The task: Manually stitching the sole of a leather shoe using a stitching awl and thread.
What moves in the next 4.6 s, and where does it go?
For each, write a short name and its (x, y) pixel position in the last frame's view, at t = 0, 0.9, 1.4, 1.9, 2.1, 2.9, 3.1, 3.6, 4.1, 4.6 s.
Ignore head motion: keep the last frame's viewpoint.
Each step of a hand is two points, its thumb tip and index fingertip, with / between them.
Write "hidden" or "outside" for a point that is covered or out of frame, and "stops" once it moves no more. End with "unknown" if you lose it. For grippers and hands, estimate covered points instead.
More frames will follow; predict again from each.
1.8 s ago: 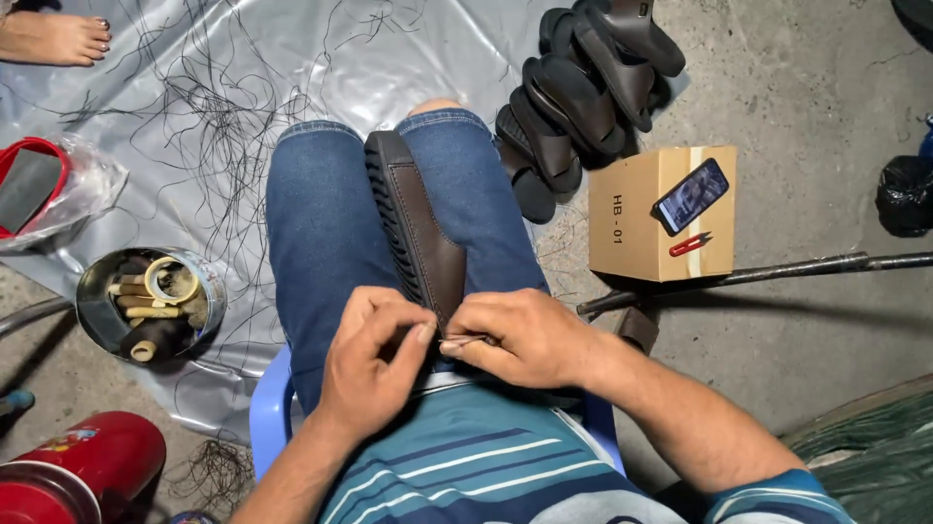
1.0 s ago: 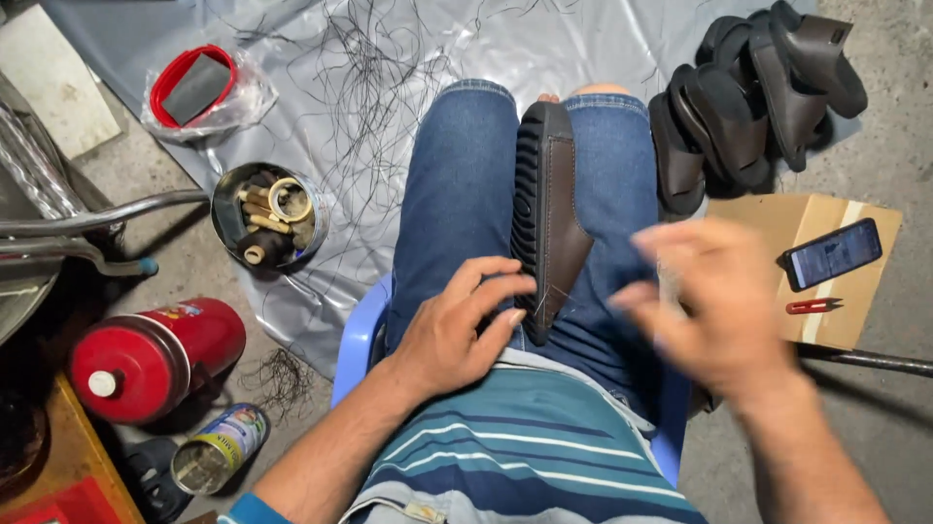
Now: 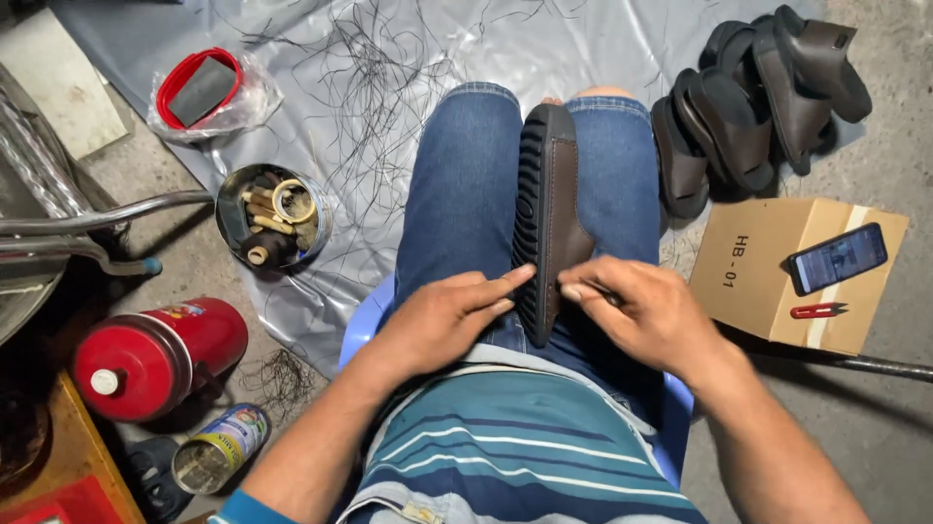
brown leather sandal with black sole: (550, 223) (548, 217) (551, 219) (546, 207) (544, 204) (562, 223) (554, 226) stops
stitching awl: (605, 293) (570, 276) (568, 276) (566, 277) hidden hidden hidden hidden (618, 286) (619, 275)
dark stitching thread: hidden hidden hidden hidden hidden hidden hidden (595, 252) (568, 282) (565, 270)
left hand: (506, 310)/(532, 270) (534, 306)/(536, 237) (539, 311)/(540, 241) (536, 308)/(535, 241) (538, 303)/(530, 234) (540, 328)/(549, 331) (512, 290)/(506, 266) (537, 305)/(554, 258) (559, 285)/(567, 272) (562, 290)/(566, 274)
right hand: (573, 293)/(565, 283) (610, 291)/(559, 267) (605, 306)/(563, 273) (587, 282)/(559, 270) (573, 287)/(555, 273) (597, 308)/(573, 276) (587, 311)/(563, 279) (676, 309)/(623, 247) (580, 289)/(565, 248) (571, 272)/(567, 263)

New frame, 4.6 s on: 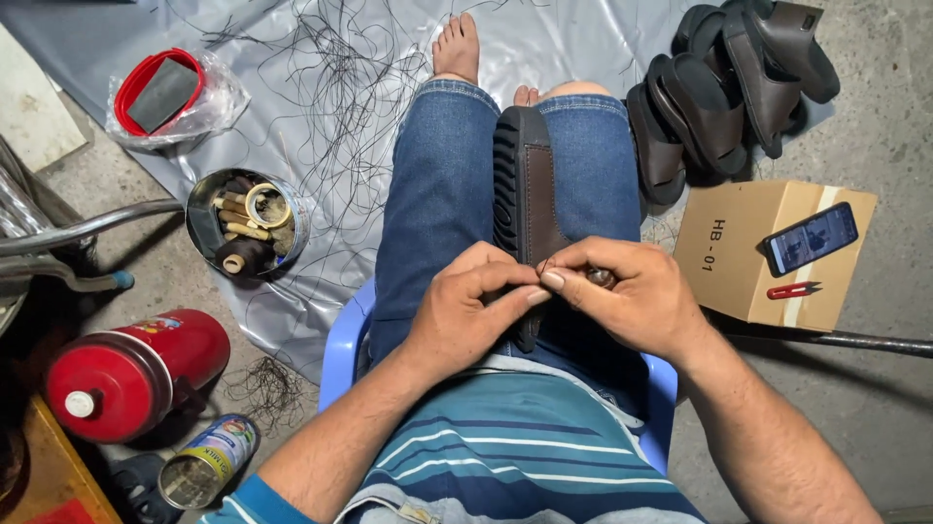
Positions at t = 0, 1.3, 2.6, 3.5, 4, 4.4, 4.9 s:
stitching awl: (595, 277) (898, 245) (592, 309) (551, 277) (547, 277) (545, 277) hidden
dark stitching thread: (541, 274) (550, 289) (442, 289) (541, 288) (541, 289) (541, 289) (513, 279)
left hand: (539, 293)/(543, 277) (510, 330)/(514, 319) (335, 244)/(363, 290) (512, 311)/(508, 240) (518, 310)/(513, 240) (517, 310)/(515, 242) (427, 266)/(425, 230)
right hand: (548, 275)/(543, 266) (926, 219)/(910, 238) (605, 327)/(576, 278) (590, 292)/(535, 266) (579, 305)/(538, 266) (561, 280)/(532, 269) (553, 285)/(542, 264)

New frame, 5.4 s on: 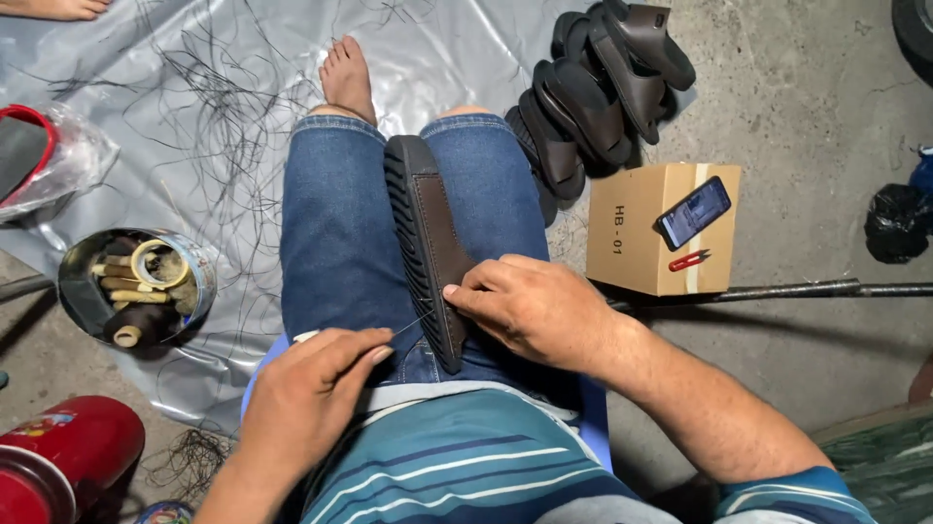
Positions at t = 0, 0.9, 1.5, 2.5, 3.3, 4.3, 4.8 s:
brown leather sandal with black sole: (427, 247) (422, 250) (418, 250) (411, 260) (415, 255) stops
stitching awl: hidden hidden (531, 299) (722, 208) (482, 293) hidden hidden
dark stitching thread: (410, 325) (443, 308) (466, 296) (463, 305) hidden hidden hidden
left hand: (383, 356)/(390, 338) (394, 335)/(439, 278) (438, 316)/(445, 305) (419, 353)/(423, 340) (428, 353)/(409, 289) (421, 327)/(401, 257) (425, 329)/(407, 260)
right hand: (468, 315)/(444, 291) (492, 324)/(448, 290) (508, 326)/(473, 255) (694, 166)/(677, 160) (451, 285)/(439, 281) (495, 295)/(439, 278) (492, 301)/(442, 283)

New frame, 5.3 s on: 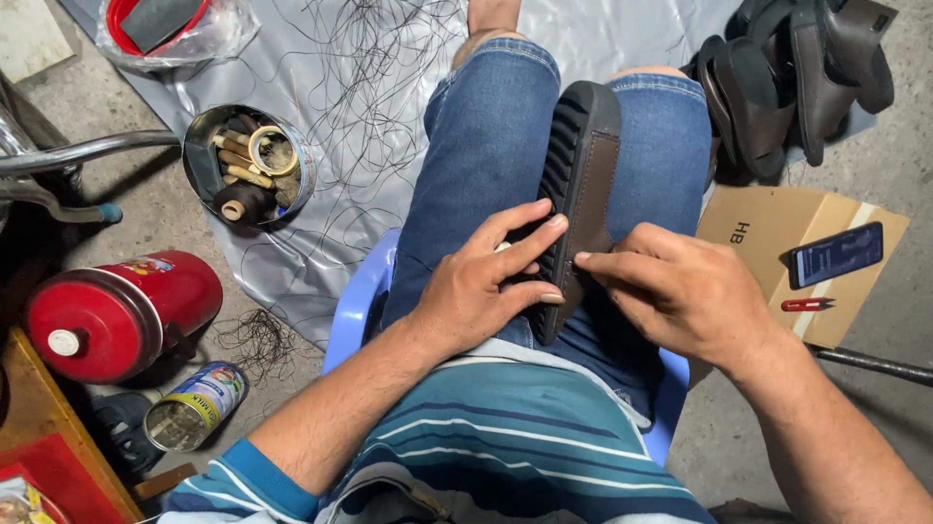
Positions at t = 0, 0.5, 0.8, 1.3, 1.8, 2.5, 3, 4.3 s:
brown leather sandal with black sole: (579, 208) (579, 215) (588, 219) (595, 222) (593, 219) (598, 221) (597, 232) (592, 226)
stitching awl: hidden hidden hidden hidden hidden (605, 297) hidden (686, 292)
dark stitching thread: hidden hidden (536, 314) (585, 285) (633, 256) (558, 276) (585, 285) (529, 264)
left hand: (555, 297)/(561, 224) (540, 283)/(548, 256) (493, 349)/(505, 336) (552, 291)/(574, 262) (598, 312)/(612, 240) (570, 321)/(577, 307) (542, 311)/(556, 292) (358, 181)/(387, 193)
right hand: (610, 279)/(584, 260) (597, 285)/(582, 265) (606, 291)/(588, 268) (609, 292)/(589, 268) (710, 300)/(662, 244) (608, 303)/(624, 306) outside (680, 304)/(651, 244)

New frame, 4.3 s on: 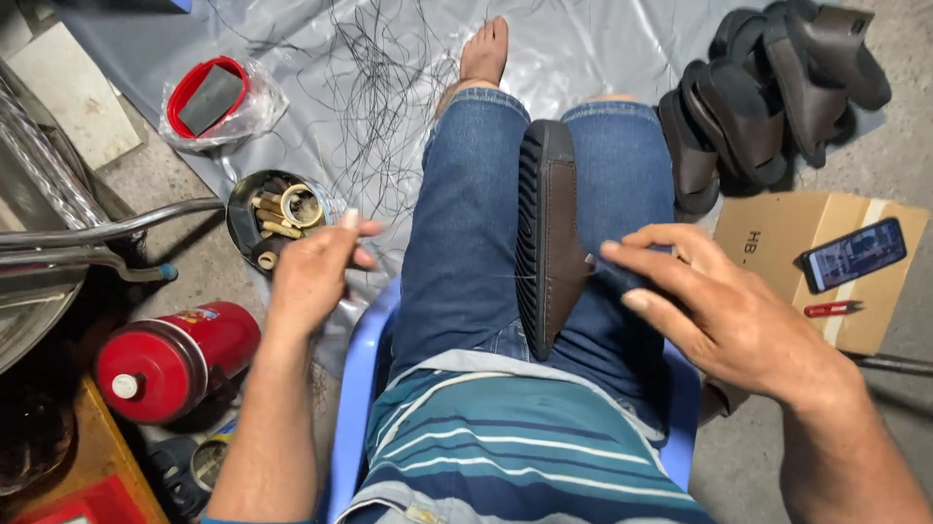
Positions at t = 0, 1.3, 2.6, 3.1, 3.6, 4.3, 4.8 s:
stitching awl: (641, 288) hidden hidden hidden (645, 246) (619, 277) (602, 298)
dark stitching thread: (503, 277) hidden (514, 315) (554, 285) (593, 255) (572, 271) (558, 281)
left hand: (354, 219)/(381, 228) (535, 301)/(534, 231) (472, 333)/(482, 332) (522, 288)/(525, 260) (558, 298)/(563, 234) (546, 316)/(556, 297) (537, 316)/(550, 302)
right hand: (638, 300)/(605, 247) (607, 284)/(561, 263) (589, 292)/(562, 258) (578, 288)/(555, 260) (676, 289)/(624, 231) (581, 282)/(571, 265) (572, 298)/(585, 295)

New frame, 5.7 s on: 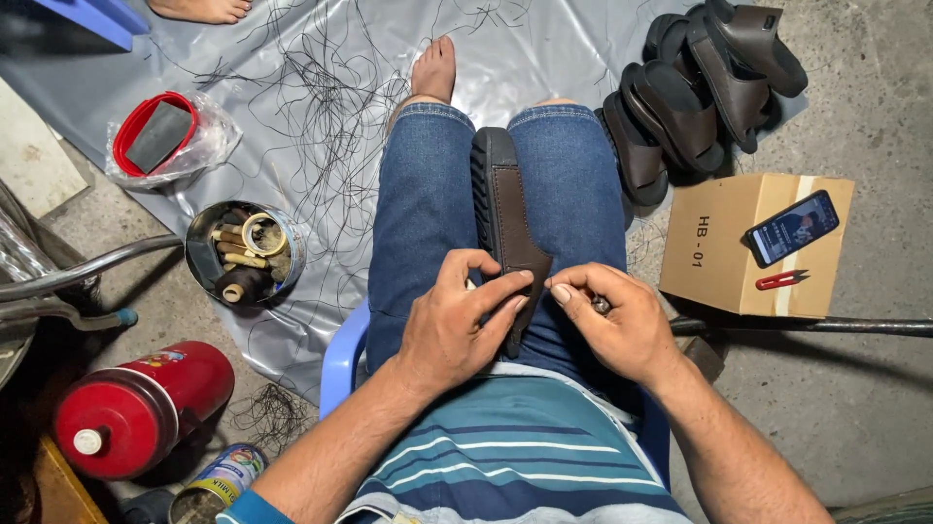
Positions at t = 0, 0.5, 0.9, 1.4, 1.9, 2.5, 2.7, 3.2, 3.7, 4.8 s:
stitching awl: (596, 303) (587, 312) (823, 256) (587, 272) (564, 243) (602, 263) (550, 264) (531, 257) (531, 259) hidden
dark stitching thread: (538, 285) (539, 292) (539, 297) (526, 268) (507, 256) (524, 265) (513, 268) (513, 267) (511, 267) (385, 305)
left hand: (520, 300)/(527, 281) (517, 299)/(526, 288) (502, 297)/(504, 254) (464, 305)/(473, 290) (497, 334)/(479, 252) (280, 234)/(315, 248) (360, 248)/(355, 226) (494, 288)/(486, 266) (495, 291)/(487, 264) (491, 294)/(486, 273)
right hand: (557, 285)/(547, 280) (547, 299)/(536, 273) (881, 173)/(868, 228) (553, 260)/(542, 254) (525, 226)/(513, 217) (605, 292)/(587, 225) (589, 284)/(537, 254) (561, 268)/(513, 249) (563, 267)/(514, 247) (546, 272)/(509, 252)

